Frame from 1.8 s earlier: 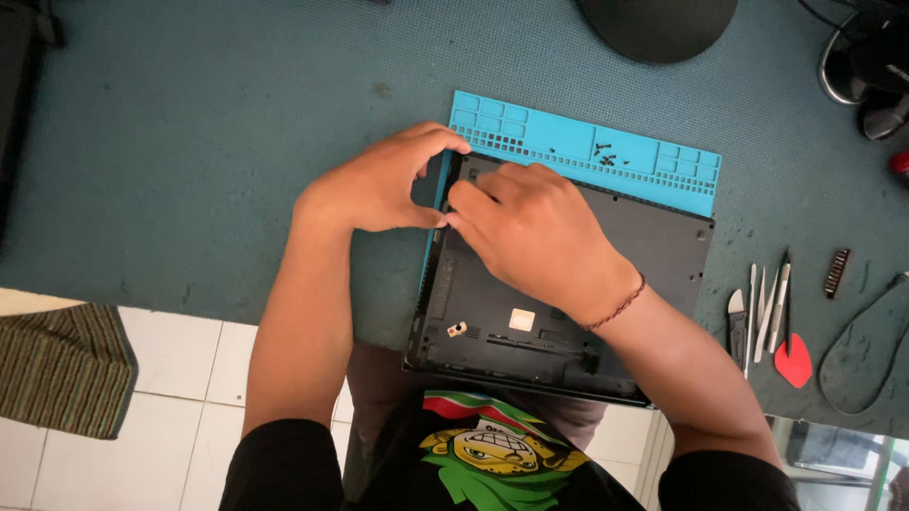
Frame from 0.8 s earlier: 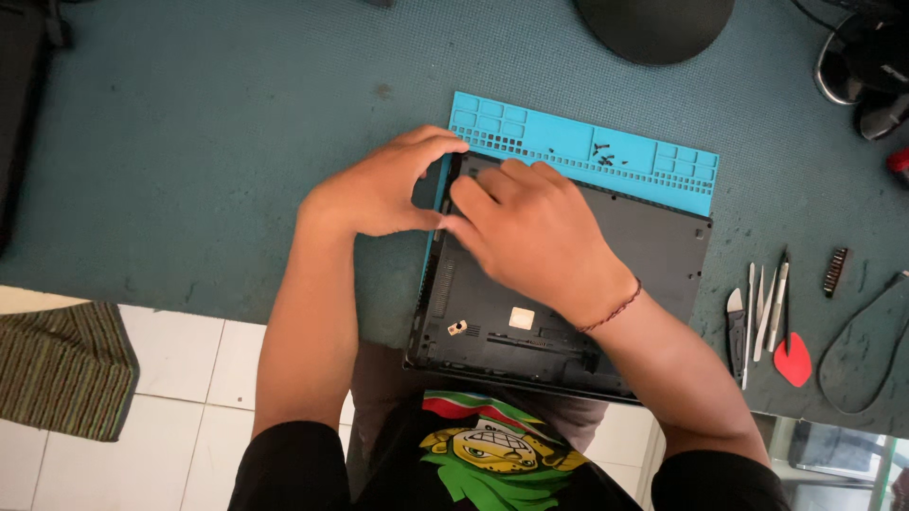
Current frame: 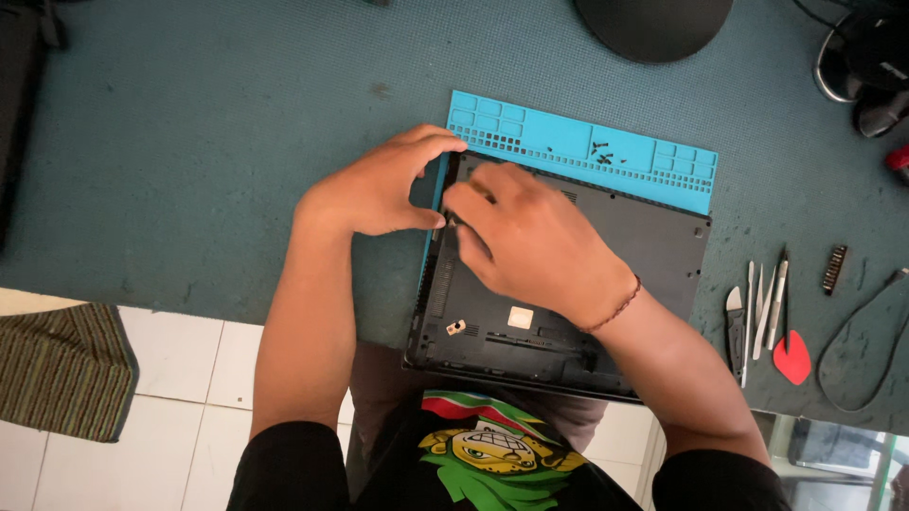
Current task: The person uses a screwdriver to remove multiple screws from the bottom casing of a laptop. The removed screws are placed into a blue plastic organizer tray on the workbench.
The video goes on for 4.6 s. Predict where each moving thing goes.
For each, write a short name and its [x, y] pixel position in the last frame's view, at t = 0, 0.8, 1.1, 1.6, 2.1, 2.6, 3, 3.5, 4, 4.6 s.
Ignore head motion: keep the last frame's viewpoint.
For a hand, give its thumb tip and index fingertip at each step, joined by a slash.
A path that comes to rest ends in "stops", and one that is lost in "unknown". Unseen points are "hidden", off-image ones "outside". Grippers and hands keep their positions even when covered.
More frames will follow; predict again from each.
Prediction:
black and red screwdriver: [480, 196] [544, 209] [649, 266] [656, 306] [695, 289] [692, 283] [691, 282] [706, 280] stops
small black screw: hidden hidden [574, 267] [600, 299] hidden hidden hidden hidden hidden hidden
left hand: [436, 222]/[463, 149] [439, 224]/[462, 149] [474, 237]/[492, 178] [600, 310]/[593, 303] [613, 187]/[607, 189] [604, 155]/[598, 153] [609, 165]/[614, 165] [494, 150]/[513, 155] [474, 140]/[497, 137] [492, 175]/[504, 184]
right hand: [458, 225]/[459, 205] [532, 209]/[535, 190] [659, 258]/[678, 251] [662, 298]/[678, 297] [710, 287]/[720, 294] [705, 281]/[716, 288] [713, 280]/[719, 288] [741, 281]/[735, 287] [749, 282]/[742, 296] [744, 283]/[739, 297]

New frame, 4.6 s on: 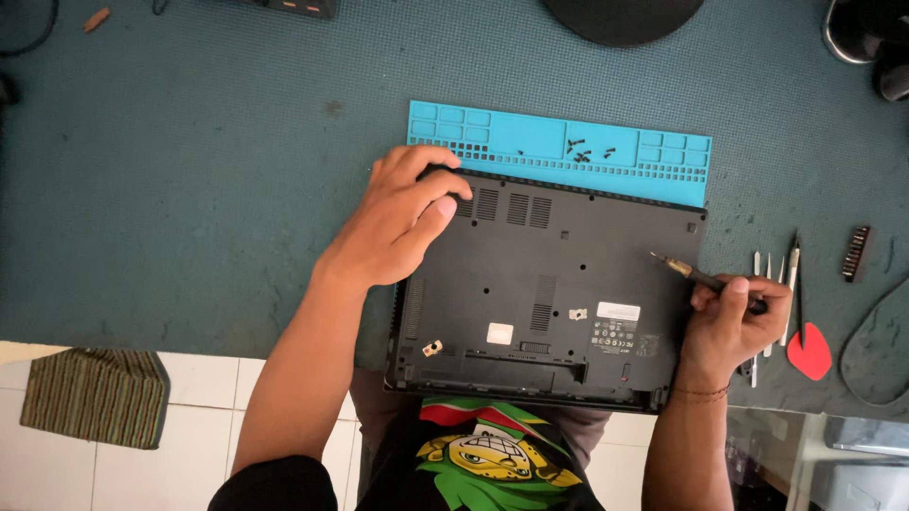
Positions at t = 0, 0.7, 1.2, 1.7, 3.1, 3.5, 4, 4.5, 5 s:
black and red screwdriver: [709, 281] [523, 221] [482, 219] [481, 218] [474, 222] [473, 219] [469, 217] [486, 207] [482, 226]
left hand: [446, 198]/[467, 201] [468, 279]/[471, 225] [464, 286]/[469, 217] [452, 298]/[463, 212] [454, 299]/[462, 217] [454, 300]/[460, 217] [456, 301]/[460, 215] [455, 299]/[461, 216] [450, 293]/[464, 220]
right hand: [744, 280]/[741, 294] [511, 212]/[530, 212] [477, 209]/[509, 229] [487, 223]/[476, 226] [465, 226]/[482, 221] [467, 220]/[484, 214] [476, 220]/[482, 224] [478, 230]/[477, 232] [478, 241]/[473, 216]

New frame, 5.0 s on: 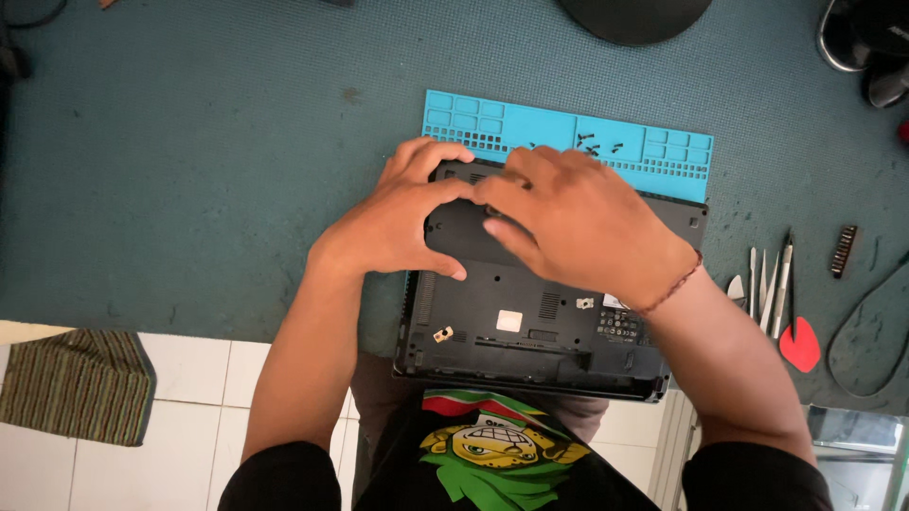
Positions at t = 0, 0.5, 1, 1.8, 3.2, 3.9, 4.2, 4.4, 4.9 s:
black and red screwdriver: [498, 210] [495, 203] [502, 192] [506, 192] [510, 194] [511, 195] [504, 202] [502, 213] [612, 222]
right hand: [493, 225]/[490, 200] [498, 205]/[513, 201] [510, 214]/[490, 209] [516, 218]/[491, 209] [506, 212]/[497, 210] [508, 214]/[491, 207] [507, 214]/[494, 213] [516, 213]/[496, 210] [618, 213]/[628, 201]

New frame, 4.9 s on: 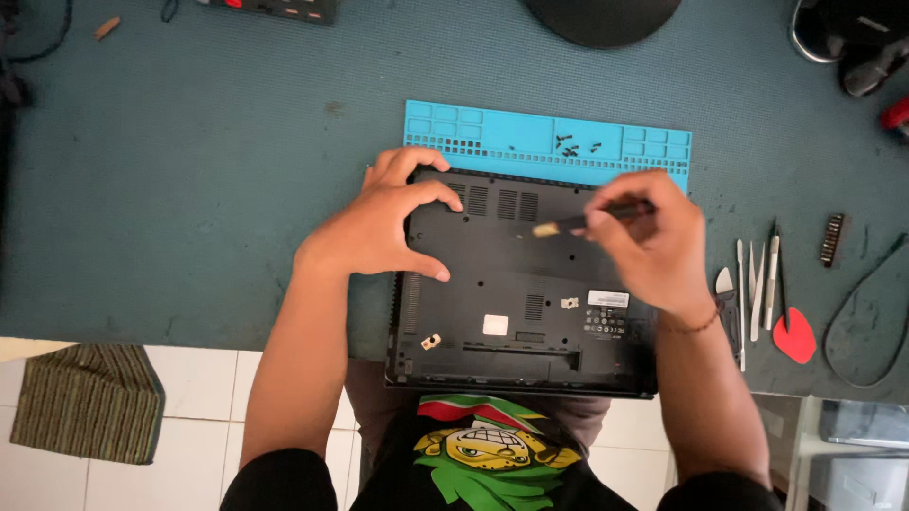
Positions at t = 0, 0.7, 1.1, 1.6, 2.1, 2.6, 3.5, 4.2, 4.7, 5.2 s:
black and red screwdriver: [588, 220] [654, 291] [666, 294] [693, 271] [687, 267] [684, 273] [717, 305] [786, 247] [789, 236] [777, 220]
small black screw: [520, 236] [584, 284] [613, 289] hidden hidden hidden hidden hidden hidden hidden
left hand: [448, 286]/[451, 215] [591, 308]/[589, 285] [618, 294]/[616, 295] [598, 192]/[586, 204] [566, 149]/[553, 167] [602, 220]/[591, 221] [633, 371]/[626, 335] [643, 362]/[652, 306] [641, 370]/[654, 305] [627, 378]/[652, 306]
right hand: [594, 211]/[602, 198] [674, 272]/[688, 275] [692, 282]/[697, 285] [721, 274]/[725, 281] [708, 268]/[715, 275] [717, 271]/[723, 274] [762, 296]/[759, 267] [830, 237]/[850, 219] [843, 221]/[843, 201] [824, 214]/[838, 197]

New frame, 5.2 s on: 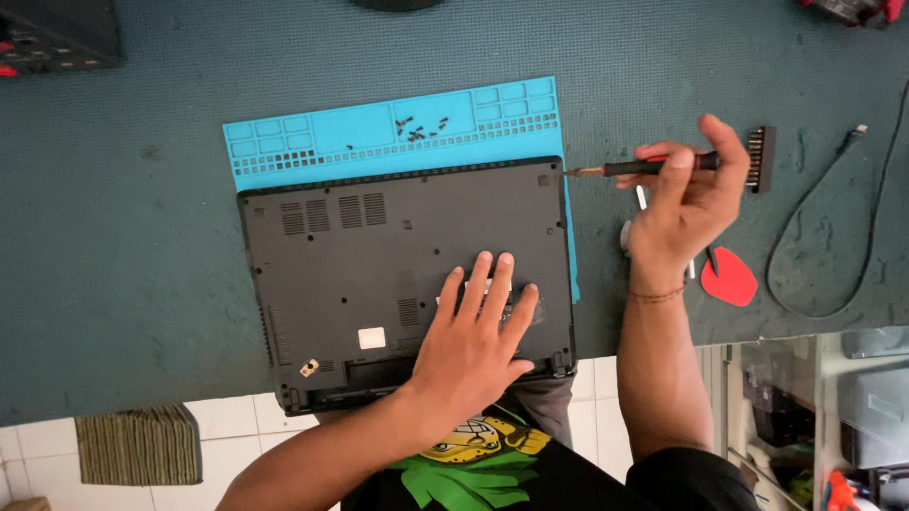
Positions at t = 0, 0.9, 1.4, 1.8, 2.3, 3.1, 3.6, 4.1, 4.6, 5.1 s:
black and red screwdriver: [643, 166] [597, 146] [569, 158] [572, 156] [573, 156] [584, 139] [566, 142] [573, 147] [581, 138] [581, 140]
left hand: [530, 365]/[533, 289] [542, 300]/[539, 222] [548, 296]/[545, 208] [548, 296]/[546, 208] [548, 298]/[545, 208] [546, 298]/[545, 210] [545, 298]/[545, 201] [546, 298]/[545, 203] [546, 299]/[547, 214] [547, 298]/[546, 213]
right hand: [689, 150]/[703, 125] [567, 138]/[604, 132] [581, 163]/[568, 155] [567, 153]/[589, 165] [581, 160]/[566, 146] [563, 126]/[593, 133] [565, 148]/[543, 129] [570, 154]/[555, 119] [563, 130]/[571, 112] [572, 139]/[576, 127]

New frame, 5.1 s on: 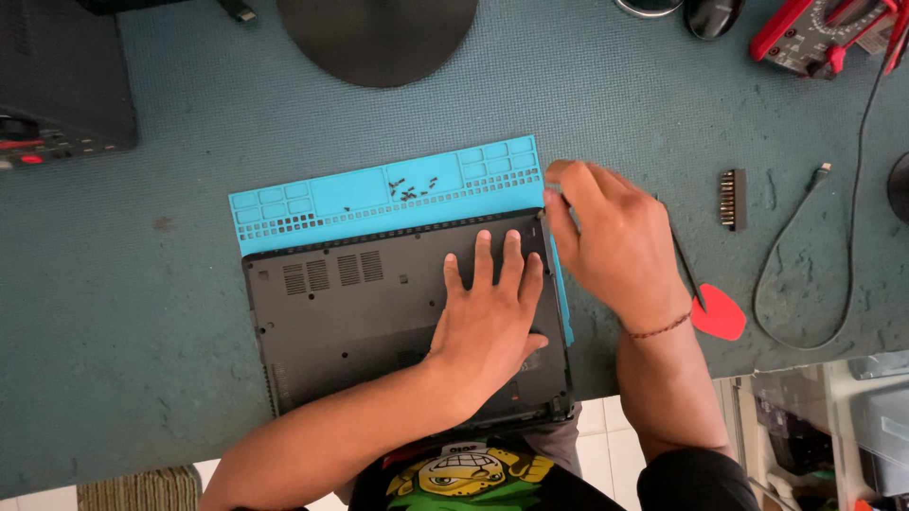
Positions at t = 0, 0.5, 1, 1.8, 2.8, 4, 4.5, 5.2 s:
black and red screwdriver: [560, 197] [566, 200] [569, 198] [574, 195] [576, 194] [594, 205] [587, 195] [574, 189]
small black screw: hidden hidden hidden hidden hidden [539, 216] [508, 238] hidden
left hand: [541, 342]/[534, 261] [541, 344]/[536, 262] [541, 342]/[535, 262] [540, 343]/[535, 261] [540, 343]/[535, 261] [535, 331]/[523, 258] [499, 250]/[505, 248] [434, 181]/[429, 196]
right hand: [551, 196]/[554, 186] [549, 205]/[564, 188] [558, 193]/[560, 189] [557, 196]/[569, 180] [562, 198]/[574, 175] [594, 175]/[600, 182] [598, 155]/[603, 156] [588, 151]/[597, 157]

